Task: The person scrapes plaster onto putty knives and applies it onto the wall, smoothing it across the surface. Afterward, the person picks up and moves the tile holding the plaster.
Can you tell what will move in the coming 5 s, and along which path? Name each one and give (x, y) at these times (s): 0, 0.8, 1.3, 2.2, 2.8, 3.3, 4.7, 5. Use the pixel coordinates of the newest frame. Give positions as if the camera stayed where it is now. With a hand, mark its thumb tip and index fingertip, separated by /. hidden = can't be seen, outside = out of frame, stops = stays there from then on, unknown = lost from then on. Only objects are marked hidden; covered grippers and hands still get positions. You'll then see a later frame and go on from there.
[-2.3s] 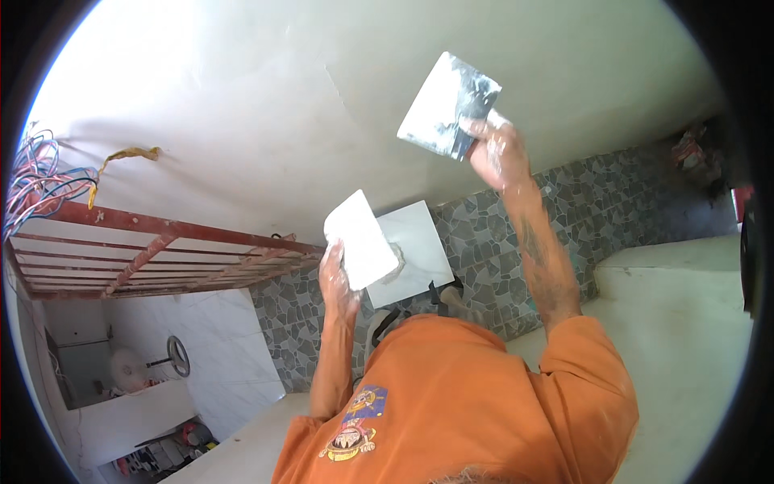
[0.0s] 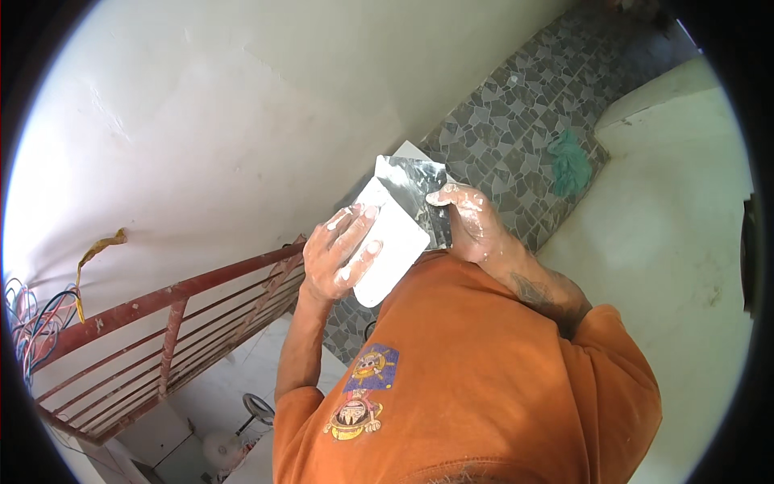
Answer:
shiny metal putty knife with dark grip: (417, 194) (428, 188) (397, 195) (407, 157) (406, 146) (397, 141) (414, 148) (408, 136)
white plaster-coated putty knife: (386, 242) (341, 194) (331, 187) (256, 158) (235, 171) stops
left hand: (373, 244)/(374, 239) (325, 217)/(329, 193) (316, 202)/(315, 190) (235, 176)/(230, 163) (221, 180)/(216, 173) (225, 179)/(218, 181) (225, 174)/(220, 173) (225, 173)/(218, 173)
right hand: (437, 196)/(416, 185) (455, 183)/(435, 176) (417, 188)/(403, 182) (417, 153)/(407, 147) (413, 144)/(412, 142) (398, 137)/(398, 135) (414, 146)/(416, 145) (405, 137)/(406, 137)

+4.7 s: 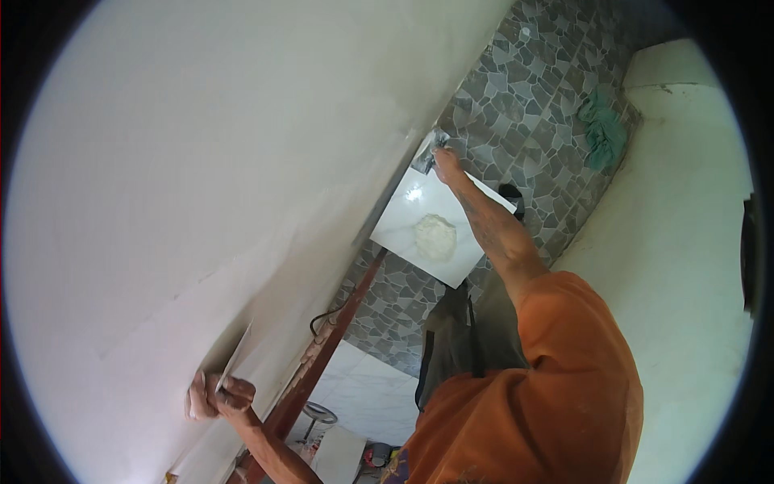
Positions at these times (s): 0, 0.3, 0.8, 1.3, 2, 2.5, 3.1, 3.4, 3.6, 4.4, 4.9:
shiny metal putty knife with dark grip: (429, 150) (419, 136) (397, 129) (403, 153) (419, 134) (387, 133) (333, 153) (300, 209) (368, 286) (445, 418) (491, 344)
white plaster-coated putty knife: (233, 357) (232, 362) (239, 348) (235, 347) (235, 358) (233, 351) (234, 330) (231, 328) (235, 341) (392, 361) (352, 403)
left hand: (221, 377)/(214, 371) (221, 381)/(212, 377) (224, 370)/(217, 366) (223, 368)/(215, 364) (223, 377)/(214, 372) (225, 366)/(216, 361) (220, 348)/(208, 346) (220, 344)/(208, 345) (228, 359)/(213, 355) (373, 372)/(380, 350) (315, 421)/(317, 400)
right hand: (430, 148)/(431, 145) (416, 138)/(416, 137) (394, 129)/(392, 131) (408, 161)/(406, 159) (419, 134)/(419, 137) (381, 145)/(390, 133) (319, 193)/(334, 156) (305, 237)/(304, 208) (407, 293)/(379, 259) (478, 418)/(439, 431) (519, 349)/(499, 322)

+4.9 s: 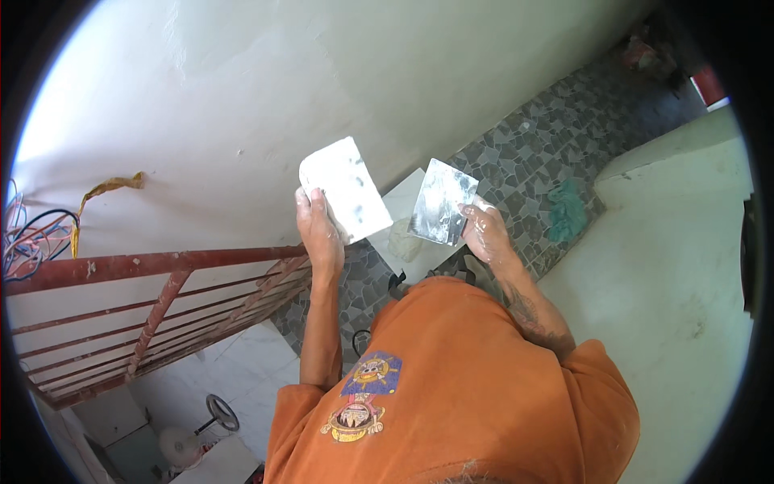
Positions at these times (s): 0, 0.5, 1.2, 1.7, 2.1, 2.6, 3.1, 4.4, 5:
shiny metal putty knife with dark grip: (444, 203) (415, 214) (433, 197) (453, 148) (479, 54) (469, 11) (430, 8) (421, 13) outside
white plaster-coated putty knife: (346, 190) (353, 172) (417, 181) (390, 195) (282, 127) stops
left hand: (314, 190)/(323, 181) (333, 196)/(325, 180) (414, 214)/(417, 190) (374, 195)/(370, 193) (262, 128)/(261, 128) (248, 124)/(249, 126) stops
right hand: (462, 204)/(451, 190) (433, 211)/(430, 200) (438, 193)/(432, 185) (476, 147)/(467, 132) (485, 54)/(487, 54) (467, 19)/(470, 20) (422, 29)/(434, 7) (422, 36)/(427, 13) (453, 9)/outside

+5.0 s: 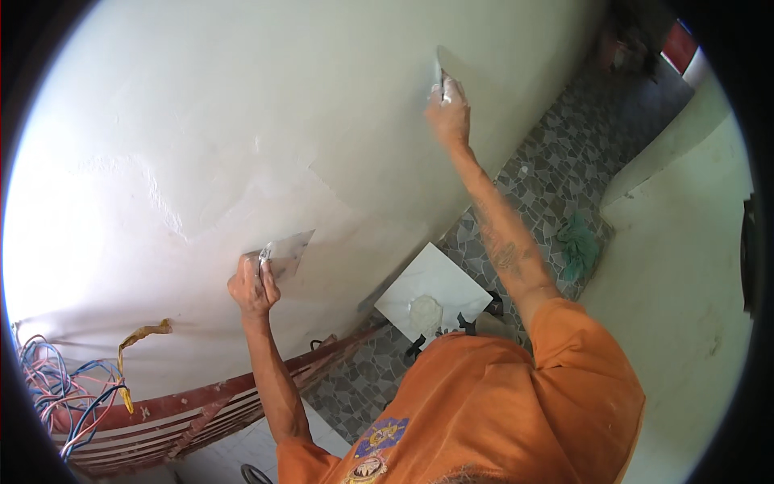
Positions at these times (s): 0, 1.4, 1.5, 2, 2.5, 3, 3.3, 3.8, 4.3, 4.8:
shiny metal putty knife with dark grip: (439, 75) (433, 90) (427, 100) (431, 102) (436, 92) (341, 182) (375, 118) (418, 122) (344, 205) (459, 141)
right hand: (436, 92)/(441, 75) (428, 107)/(437, 87) (428, 115)/(435, 96) (436, 112)/(440, 100) (432, 107)/(437, 92) (367, 197)/(353, 174) (377, 151)/(379, 123) (407, 142)/(408, 123) (370, 210)/(354, 196) (457, 137)/(454, 131)

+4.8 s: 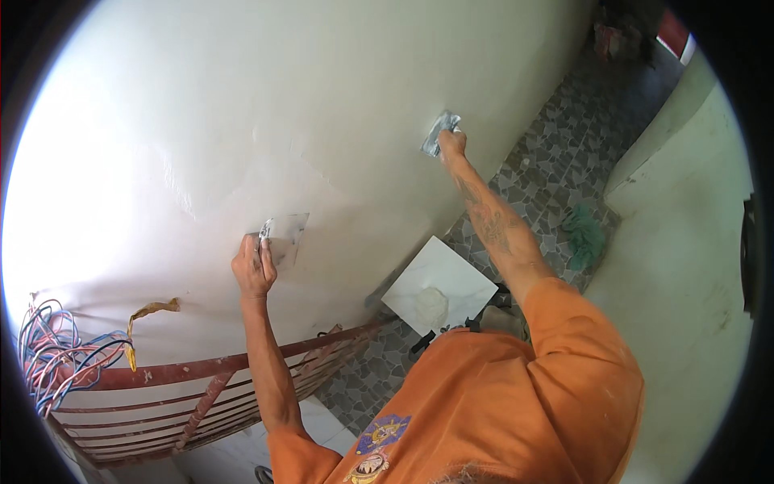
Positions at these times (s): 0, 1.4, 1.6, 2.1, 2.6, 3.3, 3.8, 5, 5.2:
shiny metal putty knife with dark grip: (440, 133) (398, 129) (414, 149) (376, 305) (447, 261) (479, 248) (468, 253) (434, 257) (422, 262)
white plaster-coated putty knife: (284, 238) (284, 240) (289, 249) (364, 259) (331, 288) (312, 330) (321, 352) (366, 425) (364, 424)
red metal barred gate: (201, 409) (201, 409) (201, 409) (201, 409) (201, 409) (194, 405) (212, 406) (245, 468) (243, 466)
left hand: (261, 243)/(258, 248) (263, 242)/(261, 248) (272, 256)/(276, 260) (350, 272)/(363, 273) (309, 292)/(320, 280) (304, 329)/(296, 322) (311, 350)/(307, 347) (360, 428)/(356, 430) (358, 429)/(354, 431)
right hand: (438, 130)/(435, 125) (400, 139)/(399, 131) (426, 154)/(424, 150) (403, 313)/(370, 325) (456, 281)/(443, 265) (486, 257)/(492, 244) (475, 260)/(482, 248) (443, 259)/(443, 246) (431, 263)/(432, 251)

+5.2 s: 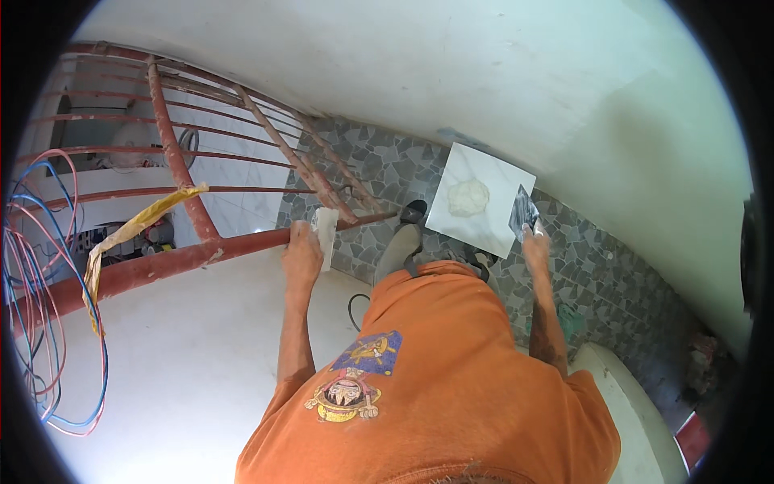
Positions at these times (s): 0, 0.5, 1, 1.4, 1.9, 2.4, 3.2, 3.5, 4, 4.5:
shiny metal putty knife with dark grip: (522, 212) (525, 228) (544, 269) (534, 293) (526, 293) (517, 303) (458, 275) (460, 258) (449, 251) (448, 256)
white plaster-coated putty knife: (324, 237) (336, 222) (388, 150) (399, 120) (403, 134) (393, 139) (399, 171) (401, 166) (398, 160) (411, 152)
white square tile with plaster mound: (480, 200) (480, 200) (480, 200) (480, 200) (480, 200) (480, 200) (480, 200) (480, 200) (462, 200) (465, 204)
red metal barred gate: (175, 163) (182, 168) (201, 92) (201, 61) (469, 207) stops
left hand: (315, 234)/(310, 231) (324, 221)/(320, 218) (380, 144)/(374, 138) (396, 105)/(391, 97) (401, 115)/(393, 107) (392, 126)/(385, 117) (392, 174)/(398, 178) (399, 170)/(404, 173) (409, 163)/(416, 167) (418, 158)/(425, 163)
right hand: (526, 225)/(535, 219) (528, 239)/(538, 233) (541, 280)/(552, 275) (532, 302)/(540, 300) (524, 304)/(532, 299) (516, 313)/(525, 307) (457, 284)/(463, 277) (463, 263)/(465, 255) (454, 265)/(456, 262) (450, 247)/(452, 243)

